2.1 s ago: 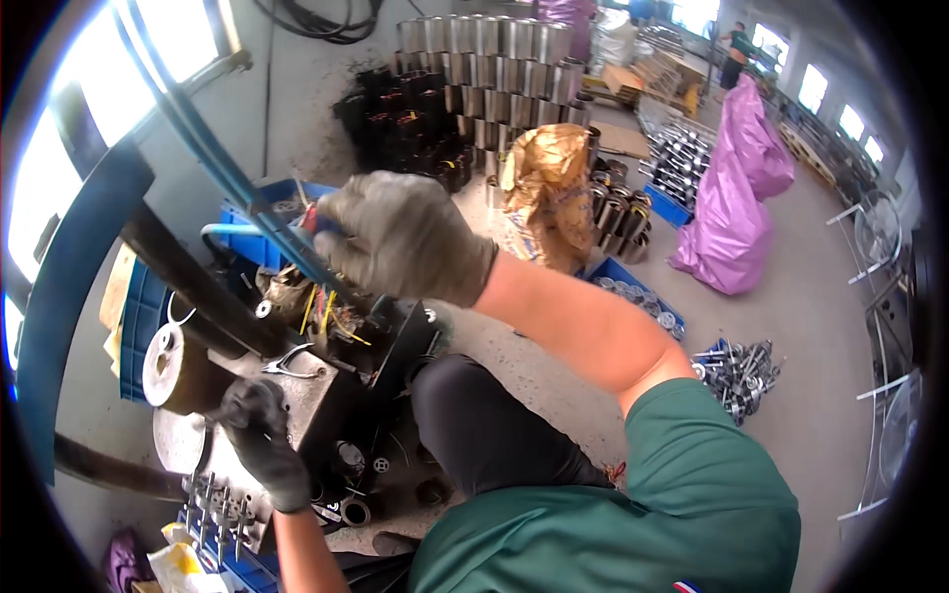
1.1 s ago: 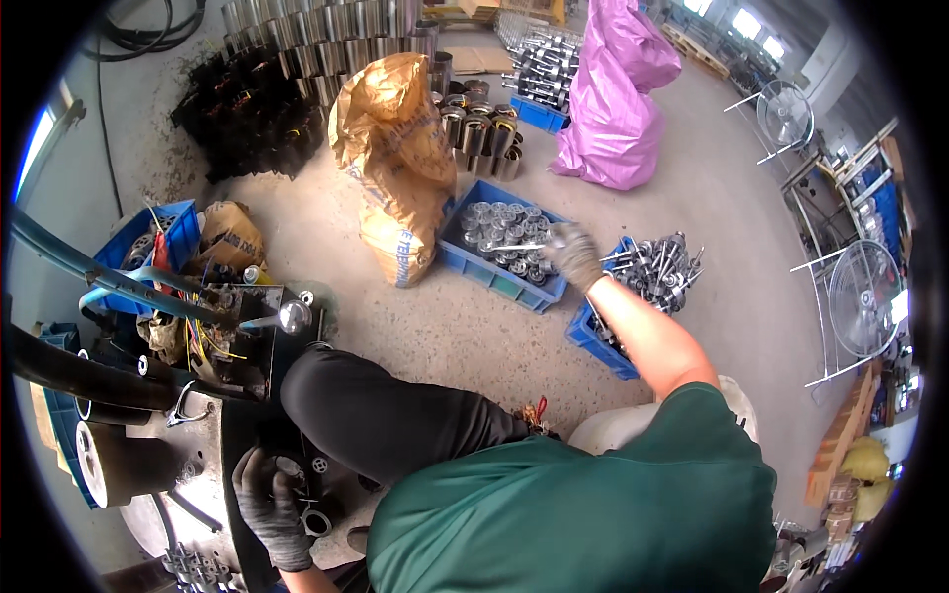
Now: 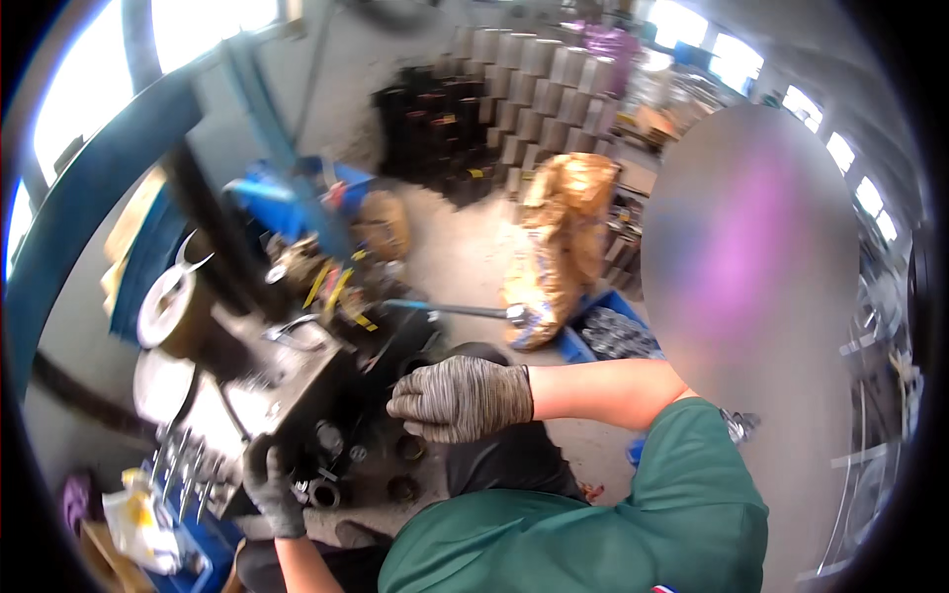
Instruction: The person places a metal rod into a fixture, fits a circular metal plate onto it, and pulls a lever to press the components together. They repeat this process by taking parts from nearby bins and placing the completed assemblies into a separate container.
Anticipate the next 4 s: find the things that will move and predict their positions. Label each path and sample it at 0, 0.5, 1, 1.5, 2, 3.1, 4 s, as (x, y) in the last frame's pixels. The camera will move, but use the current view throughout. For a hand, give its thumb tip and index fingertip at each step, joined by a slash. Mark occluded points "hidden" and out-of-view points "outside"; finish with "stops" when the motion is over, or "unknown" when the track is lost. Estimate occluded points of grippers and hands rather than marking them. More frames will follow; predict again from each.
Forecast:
metal shaft with round rotor: hidden (205, 465) (206, 466) (218, 469) (199, 485) (298, 429) (192, 386)
small ball bearing: (275, 372) (275, 372) (275, 372) (275, 372) (281, 371) (194, 270) (168, 286)
left hand: (274, 449)/(266, 438) (221, 477)/(222, 476) (190, 475)/(193, 469) (217, 454)/(211, 447) (197, 477)/(193, 471) (314, 427)/(292, 402) (217, 396)/(192, 366)
right hand: (418, 422)/(403, 404) (383, 429)/(372, 424) (336, 408)/(325, 403) (309, 377)/(297, 365) (288, 375)/(291, 363) (189, 271)/(195, 251) (338, 357)/(330, 330)

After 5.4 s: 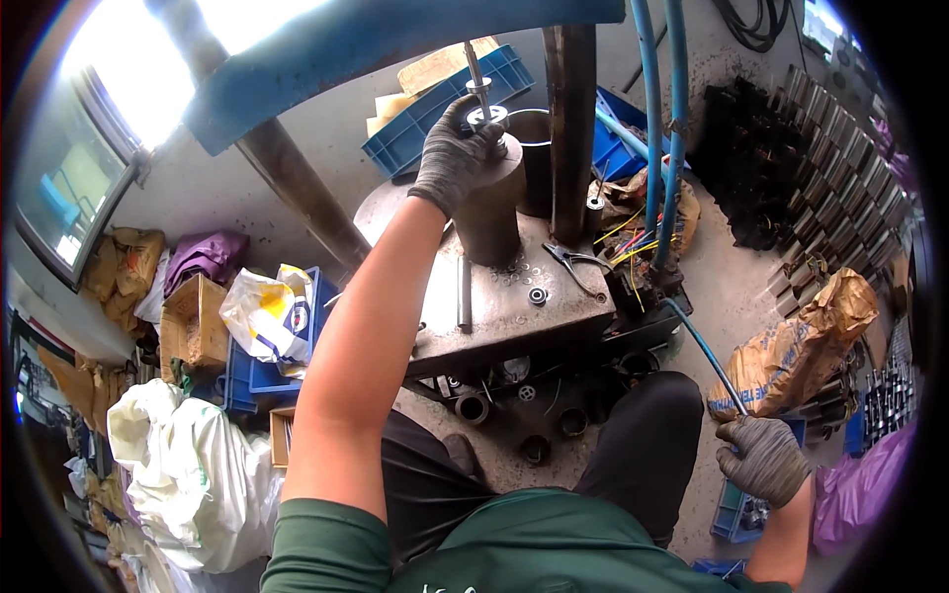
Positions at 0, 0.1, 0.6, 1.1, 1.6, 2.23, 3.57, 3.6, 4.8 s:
press lever with ball knob: (707, 353) (709, 354) (711, 349) (715, 356) (716, 353) (742, 282) (750, 354) stops
metal shaft with round rotor: (485, 107) (486, 107) (485, 107) (489, 109) (489, 109) (491, 108) (626, 455) (652, 464) hidden
left hand: (506, 126)/(489, 98) (506, 126)/(489, 99) (505, 125)/(490, 101) (506, 124)/(491, 99) (508, 123)/(496, 106) (510, 123)/(499, 110) (597, 450)/(620, 421) (596, 448)/(616, 416) (545, 384)/(550, 357)
right hand: (723, 453)/(727, 435) (723, 453)/(727, 435) (731, 441)/(731, 418) (730, 445)/(729, 422) (731, 443)/(730, 422) (806, 195)/(804, 166) (631, 463)/(647, 441) (644, 461)/(656, 443) outside

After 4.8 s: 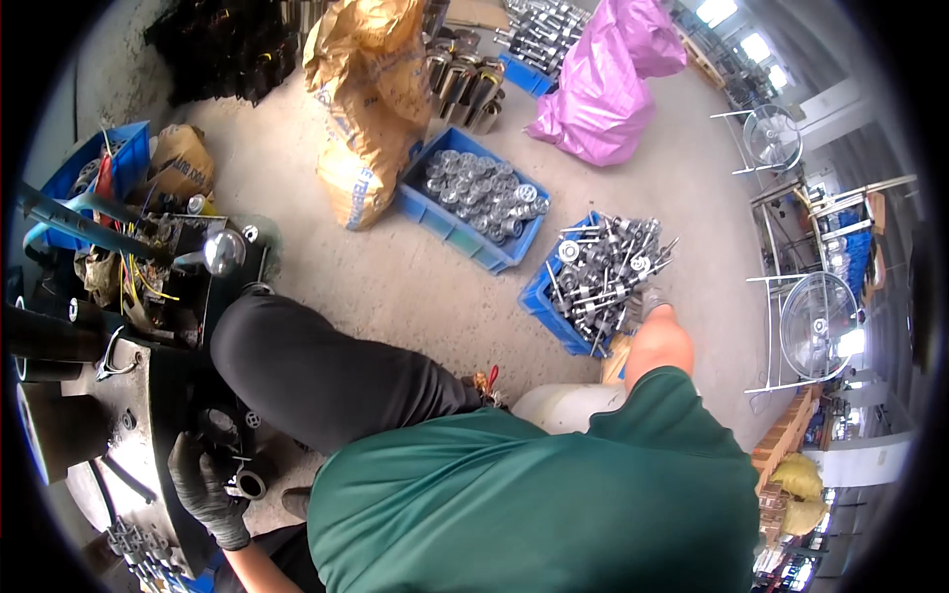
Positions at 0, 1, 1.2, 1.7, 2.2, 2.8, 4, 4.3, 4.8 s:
metal shaft with round rotor: hidden (149, 586) (149, 586) (145, 576) (152, 552) (130, 503) hidden hidden hidden
small ball bearing: (128, 421) (128, 421) (128, 421) (135, 397) (61, 420) hidden hidden hidden hidden
left hand: (204, 455)/(184, 434) (148, 534)/(138, 534) (153, 568)/(150, 566) (144, 561)/(139, 551) (135, 509)/(119, 499) (130, 459)/(123, 448) unknown
right hand: (661, 298)/(663, 308) (188, 411)/(169, 409) (145, 416)/(135, 408) (142, 401)/(136, 391) (68, 412)/(56, 409) unknown

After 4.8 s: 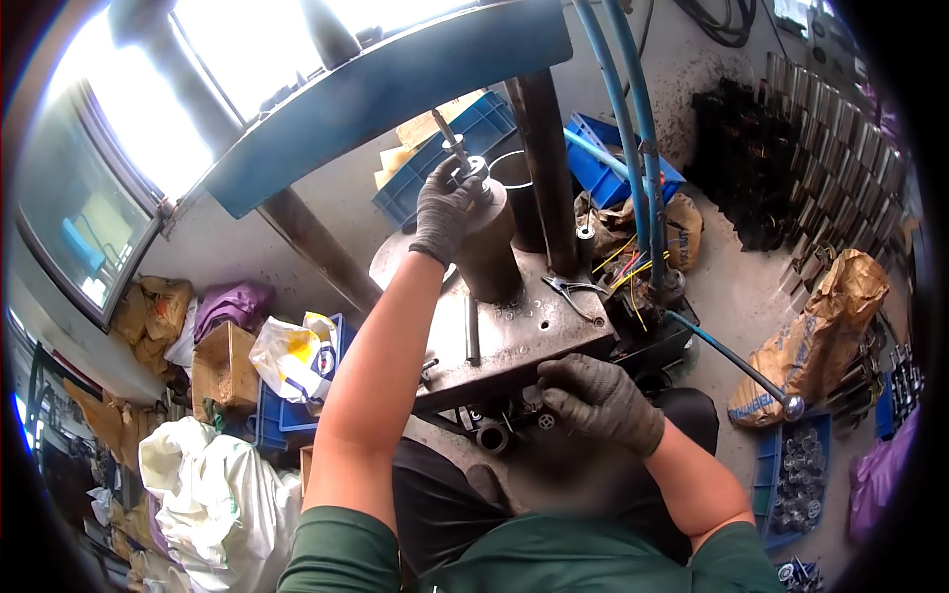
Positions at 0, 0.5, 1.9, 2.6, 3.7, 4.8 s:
press lever with ball knob: (733, 356) (708, 340) (701, 352) (713, 332) (707, 358) (726, 322)
right hand: (550, 400)/(540, 380) (740, 410)/(743, 371) (736, 425)/(739, 399) (756, 351)/(751, 316) (732, 445)/(729, 427) (777, 276)/(774, 248)

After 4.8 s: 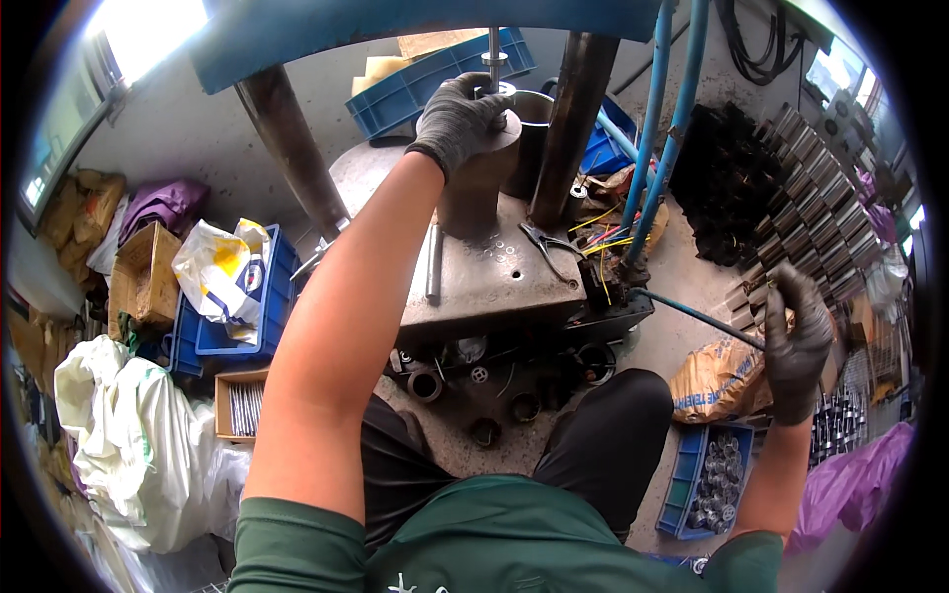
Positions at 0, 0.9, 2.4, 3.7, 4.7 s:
press lever with ball knob: (706, 319) (706, 292) (696, 340) stops
metal shaft with round rotor: (494, 82) (518, 142) outside hidden hidden
left hand: (516, 98)/(500, 86) (524, 175)/(520, 135) (534, 388)/(556, 358) (272, 459)/(267, 457) (301, 443)/(294, 437)
right hand: (777, 294)/(782, 270) (763, 222)/(770, 208) outside (551, 364)/(543, 356) (572, 346)/(564, 336)

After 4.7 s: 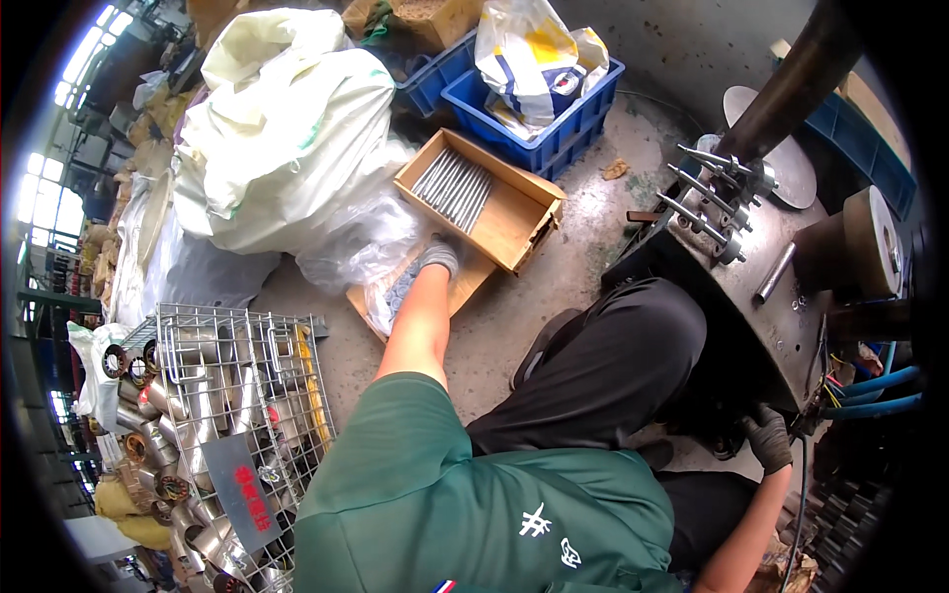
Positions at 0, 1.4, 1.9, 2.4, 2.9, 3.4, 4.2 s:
translucent plastic bearing tube: hidden (443, 258) (587, 298) (787, 365) (824, 343) (845, 364) (779, 335)
left hand: (463, 247)/(459, 235) (443, 253)/(441, 246) (783, 363)/(777, 339) (806, 334)/(797, 333) (786, 311)/(783, 329) (773, 275)/(782, 311) (781, 332)/(778, 315)
right hand: (744, 422)/(745, 408) (741, 420)/(744, 402) (747, 352)/(760, 316) (806, 369)/(798, 351) (816, 341)/(838, 323) (854, 375)/(878, 366) (789, 342)/(793, 326)

